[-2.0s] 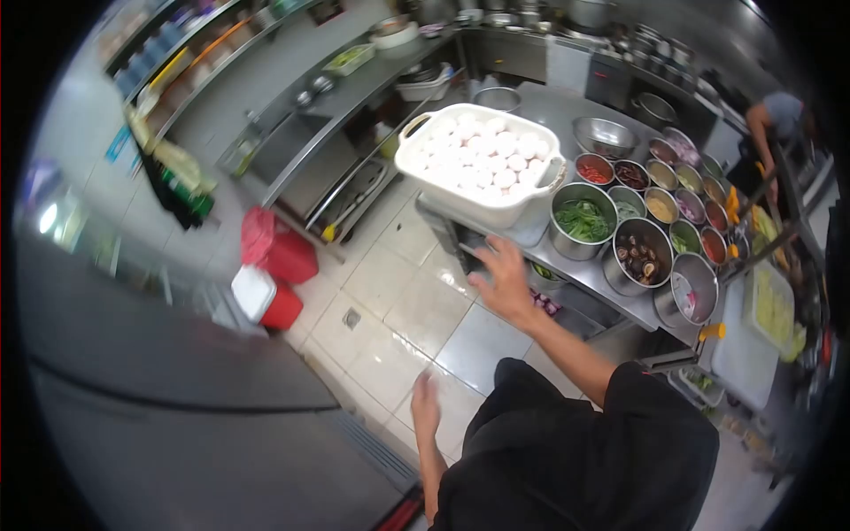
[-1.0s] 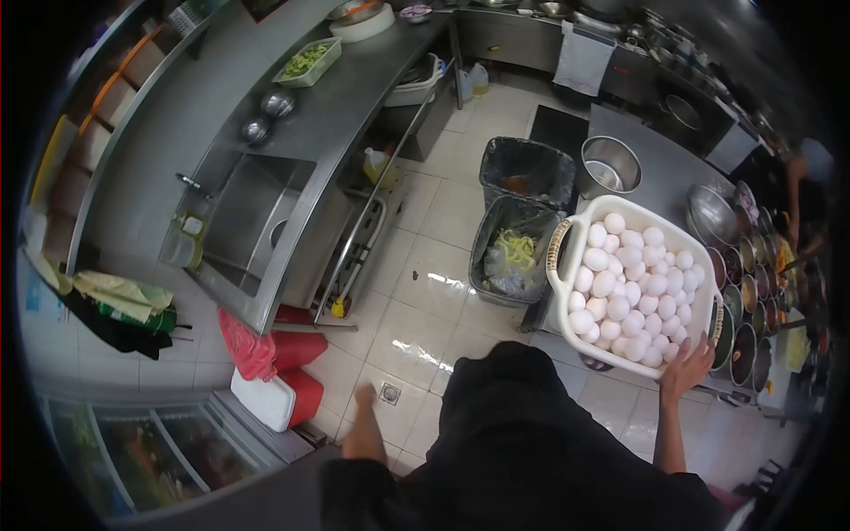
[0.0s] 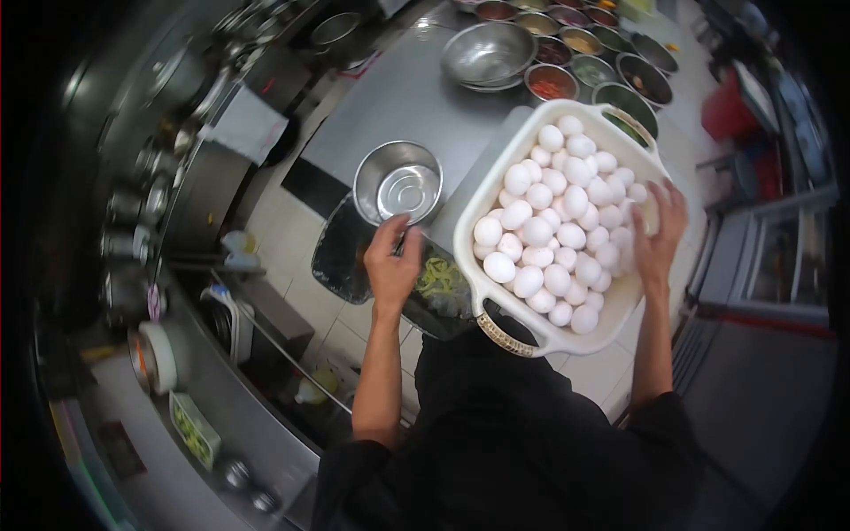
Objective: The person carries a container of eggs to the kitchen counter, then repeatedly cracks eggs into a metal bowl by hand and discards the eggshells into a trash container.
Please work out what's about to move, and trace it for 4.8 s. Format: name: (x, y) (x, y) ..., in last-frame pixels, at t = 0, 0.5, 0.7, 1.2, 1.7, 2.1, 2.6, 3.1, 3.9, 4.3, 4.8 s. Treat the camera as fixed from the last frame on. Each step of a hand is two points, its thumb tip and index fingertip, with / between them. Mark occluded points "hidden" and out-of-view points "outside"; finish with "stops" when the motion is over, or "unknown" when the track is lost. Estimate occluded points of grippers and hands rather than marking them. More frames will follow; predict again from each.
white egg: hidden hidden (488, 224) (338, 243) (375, 220) (359, 229) (340, 199) (342, 185) (357, 161) (379, 169) (383, 170)
white egg: hidden hidden (541, 230) (569, 261) (466, 287) (416, 279) hidden hidden hidden hidden hidden
left hand: (416, 232)/(409, 220) (482, 242)/(486, 222) (484, 237)/(486, 212) (333, 233)/(341, 225) (377, 205)/(383, 210) (354, 225)/(360, 216) (344, 199)/(337, 188) (347, 189)/(339, 173) (354, 170)/(365, 149) (376, 180)/(387, 159) (383, 181)/(391, 159)
right hand: (636, 207)/(648, 185) (529, 248)/(527, 213) (536, 243)/(548, 213) (593, 243)/(576, 236) (478, 247)/(466, 264) (406, 249)/(416, 233) (396, 230)/(411, 204) (382, 236)/(403, 211) (361, 180)/(364, 152) (371, 186)/(382, 161) (377, 184)/(385, 160)

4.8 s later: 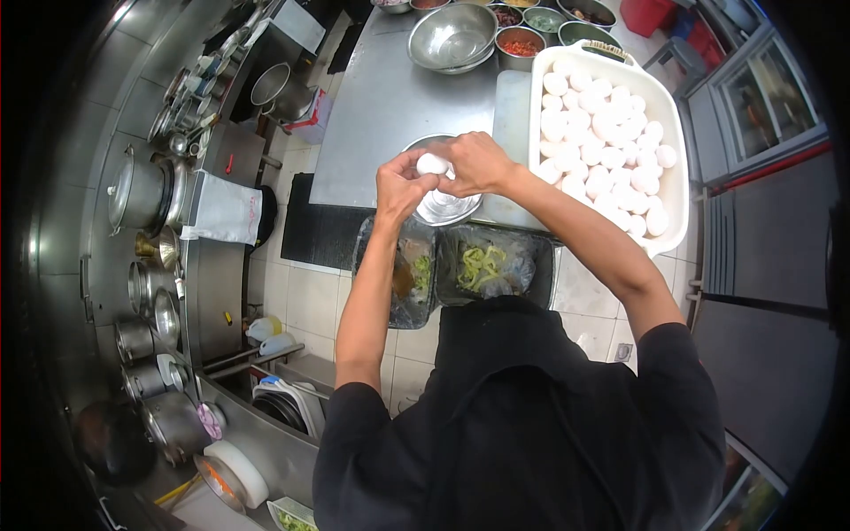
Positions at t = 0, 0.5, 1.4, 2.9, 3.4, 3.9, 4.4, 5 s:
white egg: hidden hidden (503, 262) (372, 214) (374, 206) (411, 165) (426, 160) (427, 162)
white egg: hidden hidden hidden (548, 199) (499, 188) hidden hidden hidden
left hand: (434, 175)/(430, 153) (432, 174)/(427, 151) (493, 292)/(491, 253) (381, 217)/(362, 205) (383, 209)/(368, 194) (405, 165)/(405, 153) (425, 175)/(422, 147) (429, 172)/(426, 148)
right hand: (435, 178)/(430, 153) (440, 174)/(432, 152) (480, 260)/(497, 228) (542, 156)/(531, 172) (467, 189)/(465, 182) (427, 179)/(410, 154) (434, 176)/(432, 152) (437, 176)/(426, 152)

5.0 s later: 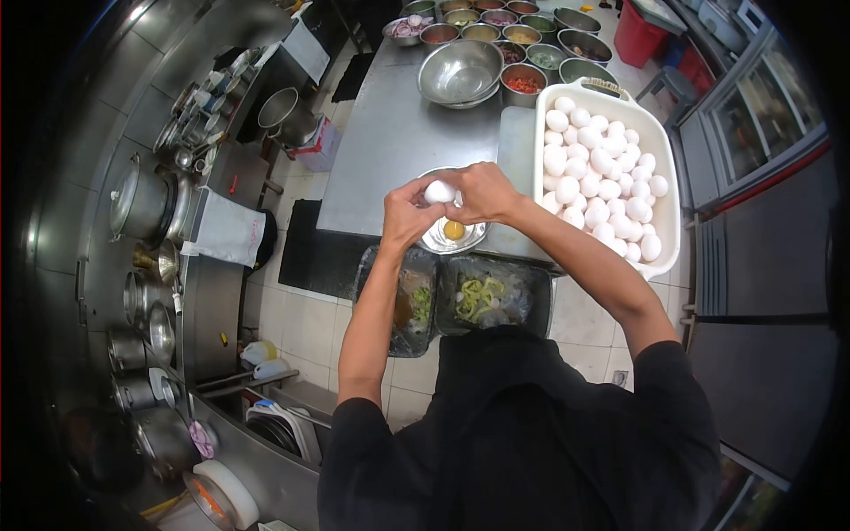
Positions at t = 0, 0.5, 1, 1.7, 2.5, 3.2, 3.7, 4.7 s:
white egg: hidden hidden hidden (491, 302) (380, 238) (411, 206) (438, 201) hidden
white egg: hidden hidden hidden hidden (601, 228) (469, 191) (470, 222) (471, 273)
left hand: (441, 203)/(438, 179) (444, 204)/(441, 180) (426, 207)/(430, 177) (483, 312)/(483, 285) (389, 244)/(370, 229) (415, 213)/(411, 190) (442, 206)/(439, 190) (465, 271)/(466, 252)
right hand: (449, 206)/(439, 183) (453, 204)/(438, 182) (476, 193)/(460, 177) (489, 289)/(503, 266) (593, 236)/(614, 222) (458, 209)/(443, 172) (466, 206)/(438, 187) (492, 271)/(497, 235)

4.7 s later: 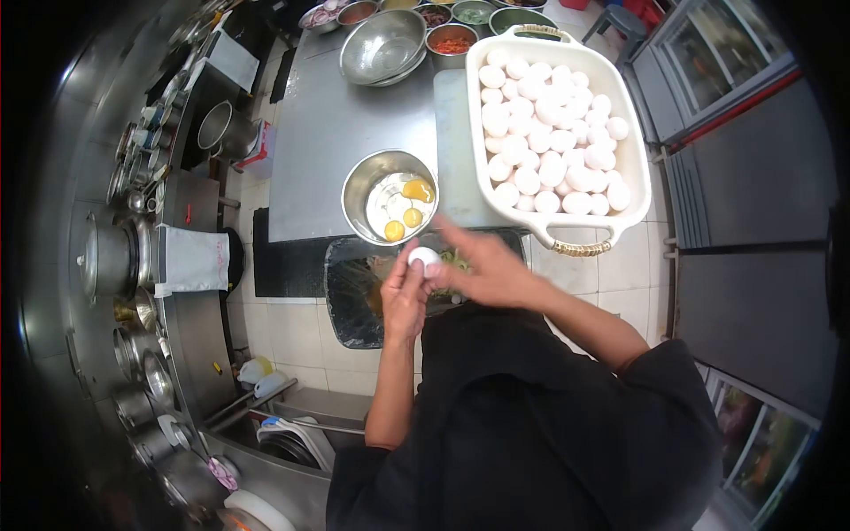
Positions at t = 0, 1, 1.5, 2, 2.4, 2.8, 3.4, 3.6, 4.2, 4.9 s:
white egg: (424, 262) (332, 221) (355, 185) (372, 189) (372, 188) (369, 186) (369, 187) (374, 186) (380, 250) hidden
white egg: hidden (473, 158) (379, 172) (391, 183) (392, 186) (390, 186) (389, 188) (398, 184) (456, 244) (349, 259)
left hand: (415, 261)/(414, 239) (330, 220)/(329, 206) (354, 190)/(353, 175) (375, 199)/(372, 180) (376, 196)/(372, 176) (373, 195)/(369, 174) (371, 196)/(368, 173) (368, 202)/(364, 176) (390, 248)/(382, 234) (356, 259)/(341, 251)
right hand: (439, 261)/(441, 218) (443, 167)/(439, 149) (368, 199)/(353, 180) (384, 201)/(366, 177) (379, 201)/(365, 175) (373, 203)/(364, 173) (377, 200)/(364, 173) (392, 192)/(369, 173) (439, 263)/(447, 235) (480, 147)/(476, 125)

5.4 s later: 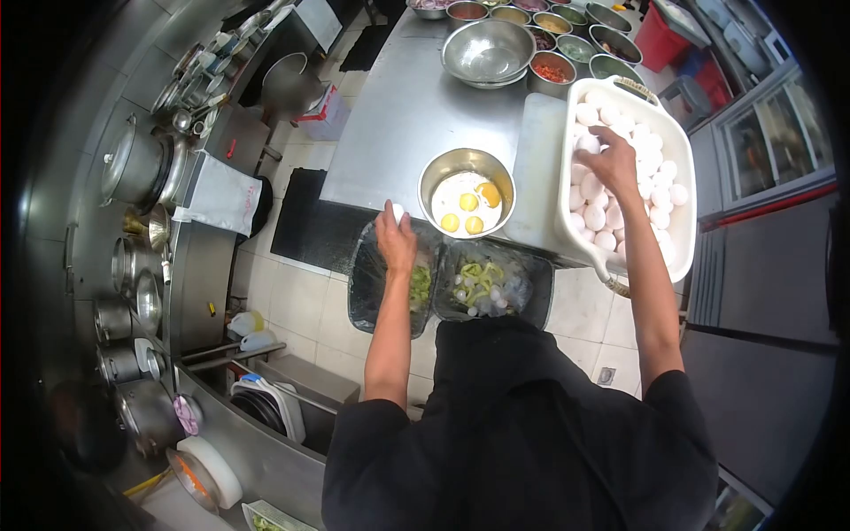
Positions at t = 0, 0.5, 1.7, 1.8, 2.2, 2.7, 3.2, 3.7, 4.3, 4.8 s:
white egg: (397, 212) (442, 186) (465, 190) (467, 189) (461, 244) hidden hidden hidden hidden hidden
white egg: (588, 145) (493, 174) (492, 189) (496, 188) (517, 262) (516, 269) (414, 247) (394, 210) (451, 187) (467, 184)
white egg: hidden hidden hidden hidden hidden hidden hidden (641, 206) (570, 191) (492, 180)
left hand: (404, 214)/(386, 200) (434, 178)/(440, 174) (456, 200)/(461, 179) (453, 199)/(459, 176) (476, 260)/(465, 230) (486, 282)/(489, 279) (423, 247)/(408, 234) (399, 213)/(383, 198) (438, 179)/(444, 170) (465, 198)/(466, 172)
right hand: (583, 151)/(590, 129) (476, 188)/(465, 155) (488, 199)/(472, 175) (494, 198)/(477, 175) (512, 274)/(512, 246) (497, 263)/(497, 254) (605, 222)/(614, 213) (647, 204)/(641, 189) (478, 196)/(459, 165) (479, 202)/(469, 170)

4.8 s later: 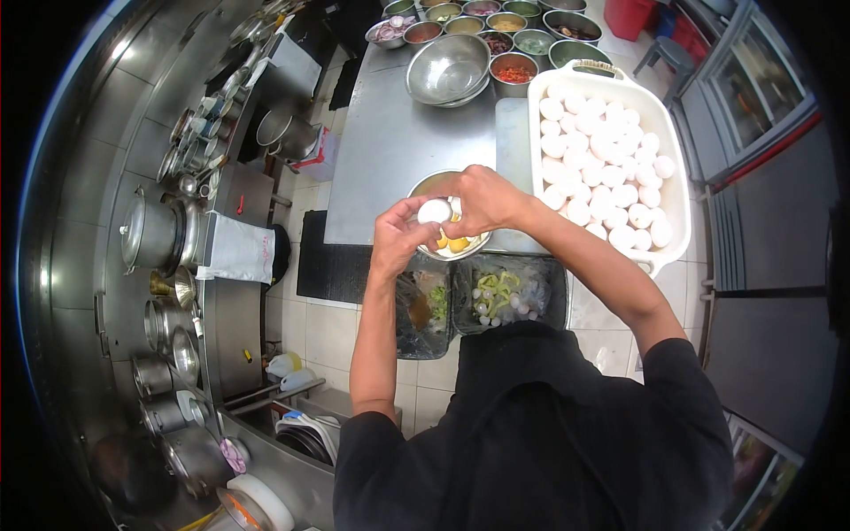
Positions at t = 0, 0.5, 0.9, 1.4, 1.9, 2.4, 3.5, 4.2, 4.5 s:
left hand: (436, 225)/(434, 200) (437, 219)/(435, 196) stops
right hand: (446, 228)/(433, 199) (450, 222)/(437, 199) (451, 221)/(439, 192) (452, 217)/(441, 189) (452, 220)/(442, 195) (452, 220)/(452, 200) (456, 220)/(448, 199) stops

